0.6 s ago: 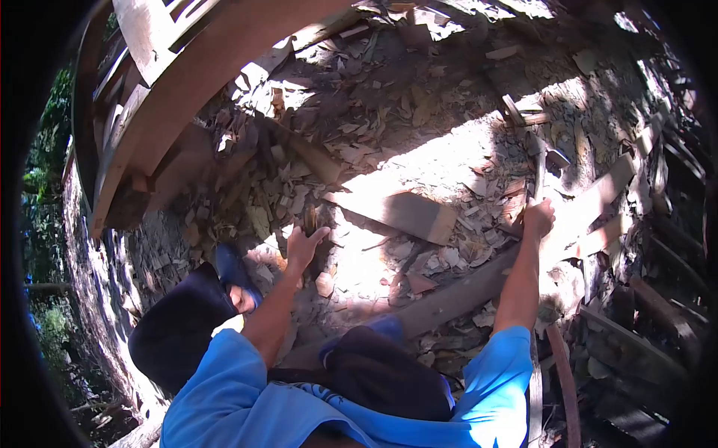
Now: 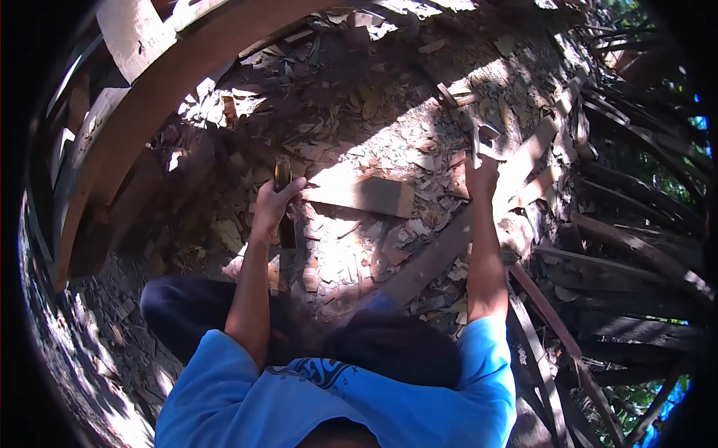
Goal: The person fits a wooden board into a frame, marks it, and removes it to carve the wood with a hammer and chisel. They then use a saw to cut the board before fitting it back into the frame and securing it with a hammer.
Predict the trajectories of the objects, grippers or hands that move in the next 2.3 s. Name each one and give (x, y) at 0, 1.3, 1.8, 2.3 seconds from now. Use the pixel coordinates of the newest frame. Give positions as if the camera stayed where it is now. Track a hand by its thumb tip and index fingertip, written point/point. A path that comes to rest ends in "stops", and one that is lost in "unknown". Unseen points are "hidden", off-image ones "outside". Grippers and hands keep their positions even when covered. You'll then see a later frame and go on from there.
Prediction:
wood chisel: (284, 202) (394, 142) (434, 208) (422, 197)
heavy hammer with dark handle: (444, 93) (434, 82) (498, 163) (484, 192)
left hand: (302, 180)/(299, 185) (406, 148)/(394, 134) (426, 215)/(435, 199) (411, 206)/(425, 178)
right hand: (468, 158)/(478, 155) (426, 85)/(430, 91) (487, 150)/(490, 156) (470, 184)/(474, 191)

